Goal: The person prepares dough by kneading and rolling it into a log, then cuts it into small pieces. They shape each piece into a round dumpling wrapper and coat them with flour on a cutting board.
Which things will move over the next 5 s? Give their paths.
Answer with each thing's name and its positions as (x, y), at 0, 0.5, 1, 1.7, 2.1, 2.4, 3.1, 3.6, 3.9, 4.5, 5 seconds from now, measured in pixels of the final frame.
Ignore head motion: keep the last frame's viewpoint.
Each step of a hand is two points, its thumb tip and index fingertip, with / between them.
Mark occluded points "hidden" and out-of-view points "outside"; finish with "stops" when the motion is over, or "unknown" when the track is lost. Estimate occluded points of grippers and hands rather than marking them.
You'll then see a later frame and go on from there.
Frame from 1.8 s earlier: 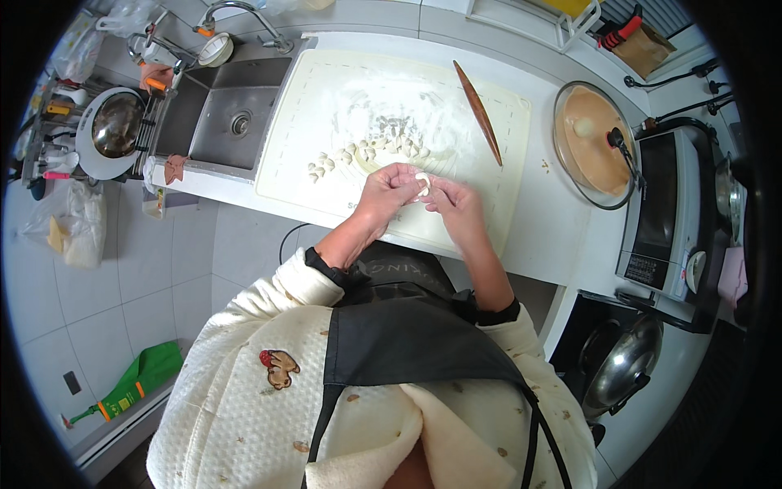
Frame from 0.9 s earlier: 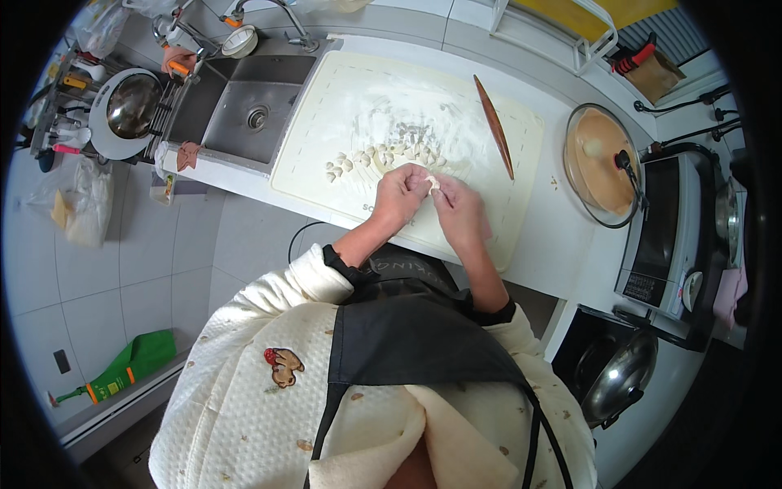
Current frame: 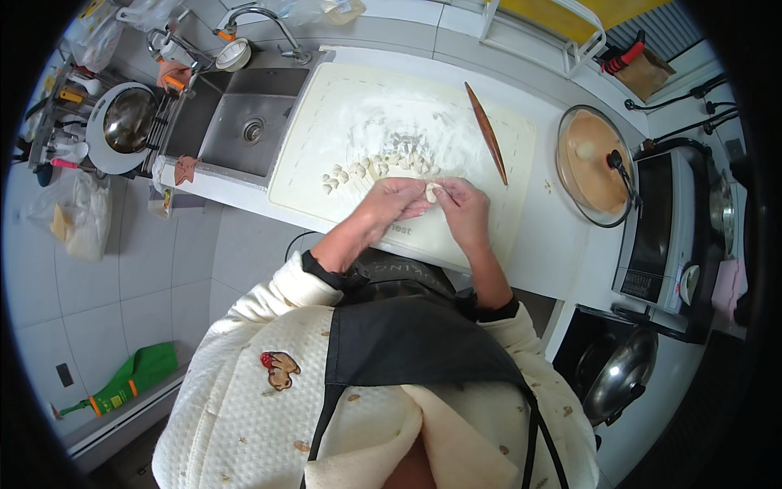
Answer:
single small dough piece: (431, 192) (422, 189) (430, 196) (427, 197) (423, 187) (425, 195) (423, 194) (425, 198) (423, 191) (423, 191) (413, 191)
left hand: (423, 191)/(428, 192) (421, 188)/(425, 186) (424, 193)/(428, 192) (424, 193)/(431, 195) (423, 188)/(431, 186) (421, 194)/(430, 193) (418, 190)/(428, 192) (421, 193)/(432, 195) (422, 188)/(432, 189) (424, 189)/(435, 197) (411, 181)/(429, 192)
right hand: (437, 192)/(436, 184) (428, 196)/(427, 180) (438, 196)/(432, 187) (433, 198)/(432, 179) (431, 197)/(432, 181) (432, 196)/(429, 184) (424, 203)/(427, 181) (430, 205)/(429, 175) (430, 203)/(432, 181) (434, 202)/(430, 183) (425, 202)/(425, 183)

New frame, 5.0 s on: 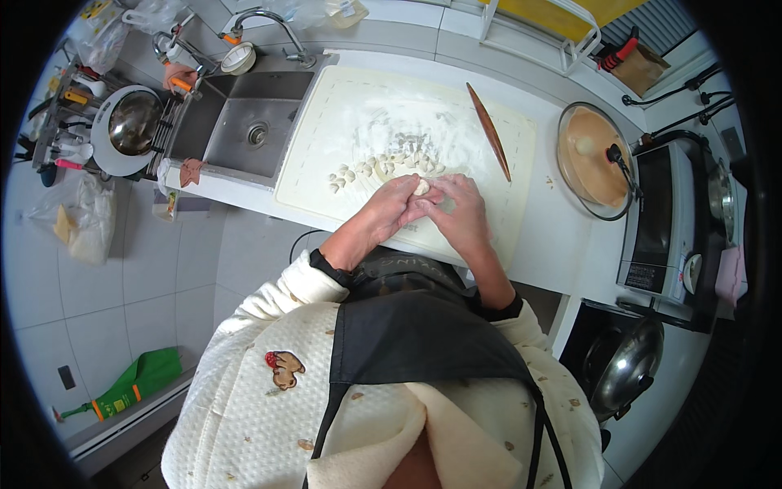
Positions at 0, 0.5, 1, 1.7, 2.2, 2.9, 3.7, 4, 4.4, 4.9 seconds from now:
single small dough piece: (420, 187) (422, 194) (425, 196) (425, 196) (431, 211) hidden hidden hidden hidden hidden
bunch of small dough pieces: (386, 165) (386, 165) (386, 165) (386, 165) (386, 165) (400, 158) (410, 157) (406, 157) (398, 152) (406, 157)
left hand: (418, 177)/(436, 189) (424, 191)/(432, 193) (429, 191)/(438, 197) (435, 191)/(446, 202) (430, 196)/(444, 210) (398, 164)/(393, 149) (437, 147)/(455, 136) (402, 163)/(415, 157) (367, 148)/(373, 146) (353, 139)/(362, 140)
right hand: (432, 197)/(432, 179) (428, 205)/(425, 186) (429, 209)/(428, 184) (434, 212)/(436, 187) (425, 215)/(428, 197) (416, 177)/(428, 153) (486, 162)/(495, 146) (420, 158)/(429, 133) (381, 166)/(387, 144) (387, 168)/(403, 145)

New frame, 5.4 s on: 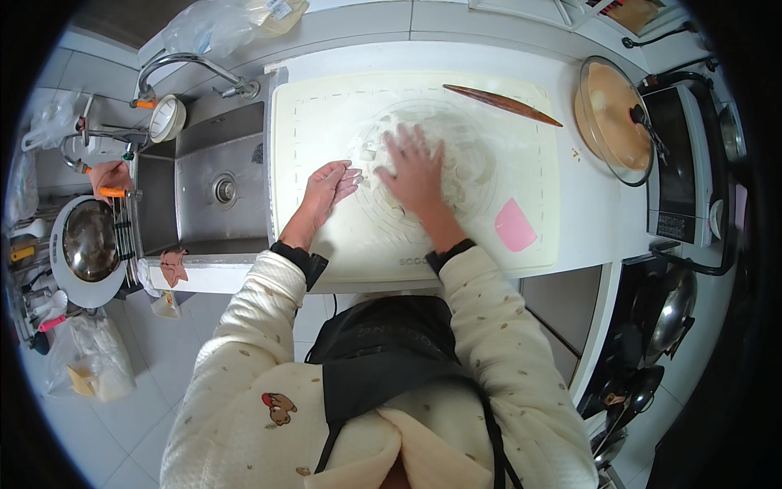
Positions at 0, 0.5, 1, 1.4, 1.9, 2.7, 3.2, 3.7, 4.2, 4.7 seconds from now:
left hand: (340, 167)/(350, 164) (343, 167)/(353, 166) (335, 159)/(333, 153) (350, 179)/(341, 151) (346, 181)/(338, 153) (349, 182)/(338, 153) (368, 200)/(357, 159) (403, 231)/(396, 180) (379, 169)/(374, 151) (354, 168)/(357, 161)
right hand: (383, 169)/(387, 134) (415, 172)/(428, 139) (359, 164)/(359, 136) (408, 155)/(412, 127) (386, 180)/(392, 148) (393, 173)/(403, 139) (420, 161)/(444, 133) (432, 112)/(443, 92) (390, 174)/(391, 150) (382, 196)/(388, 164)

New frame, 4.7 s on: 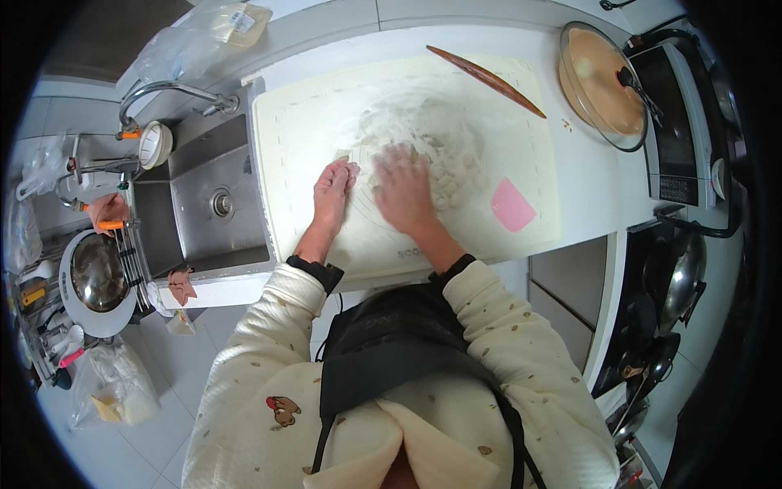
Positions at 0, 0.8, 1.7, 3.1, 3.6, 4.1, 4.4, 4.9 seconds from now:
bunch of small dough pieces: (418, 165) (404, 157) (398, 155) (402, 150) (409, 152) (419, 159) (410, 151) (397, 149)
left hand: (344, 165)/(347, 157) (353, 139)/(358, 133) (325, 165)/(306, 140) (350, 138)/(370, 137) (335, 148)/(348, 147) (340, 147)/(351, 145) (389, 213)/(379, 173) (368, 173)/(349, 151)
right hand: (376, 189)/(378, 157) (404, 199)/(430, 160) (374, 155)/(383, 117) (377, 185)/(382, 155) (386, 160)/(398, 126) (383, 173)/(395, 137) (449, 129)/(465, 105) (382, 214)/(404, 173)

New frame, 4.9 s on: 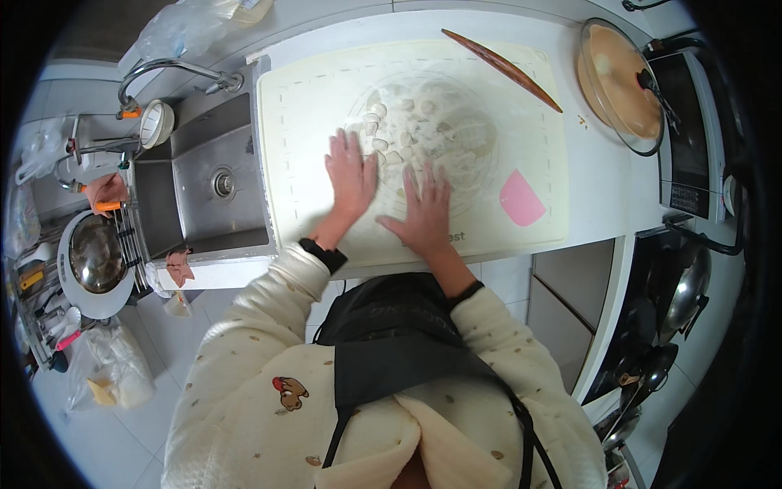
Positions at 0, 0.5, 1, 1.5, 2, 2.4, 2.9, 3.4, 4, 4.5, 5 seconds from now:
pink plastic dough scraper: (522, 199) (522, 199) (522, 199) (522, 199) (522, 199) (522, 199) (522, 199) (533, 188) (541, 184) stops
left hand: (375, 158)/(357, 134) (387, 124)/(389, 100) (413, 169)/(423, 160) (433, 189)/(436, 173) (457, 201)/(449, 171) (452, 193)/(446, 162) (449, 195)/(445, 166) (474, 186)/(470, 168) (439, 182)/(422, 155) (433, 183)/(422, 163) (451, 199)/(444, 167)
right hand: (388, 201)/(413, 160) (426, 119)/(435, 99) (430, 181)/(439, 163) (467, 183)/(466, 161) (482, 192)/(485, 161) (470, 193)/(479, 165) (471, 186)/(473, 167) (519, 185)/(529, 167) (447, 141)/(474, 112) (441, 149)/(463, 117) (477, 145)/(493, 123)

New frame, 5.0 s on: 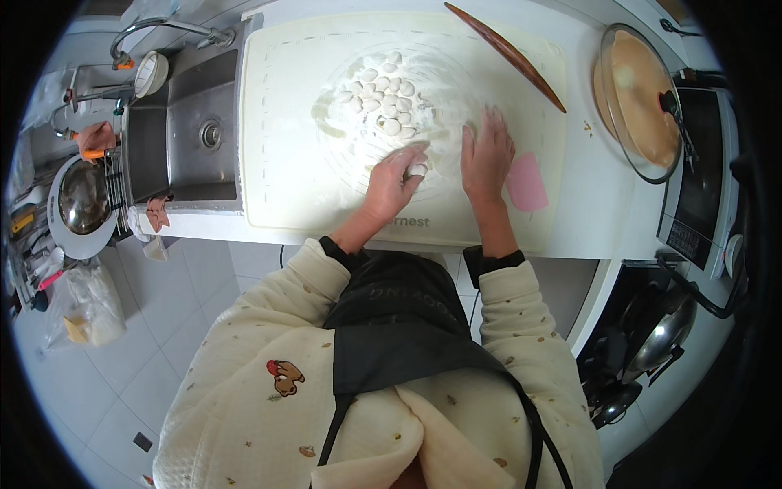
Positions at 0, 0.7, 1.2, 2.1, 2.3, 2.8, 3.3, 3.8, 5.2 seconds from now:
left hand: (423, 180)/(421, 146) (430, 183)/(426, 150) (435, 187)/(435, 150) (440, 182)/(439, 143) (443, 184)/(444, 144) (414, 174)/(408, 142) (408, 158)/(413, 141) (424, 182)/(418, 149) (440, 182)/(432, 158)
right hand: (462, 129)/(485, 108) (464, 146)/(484, 125) (459, 149)/(479, 127) (477, 142)/(493, 123) (477, 149)/(487, 131) (427, 129)/(462, 102) (429, 136)/(456, 105) (460, 122)/(481, 97) (445, 116)/(468, 95)

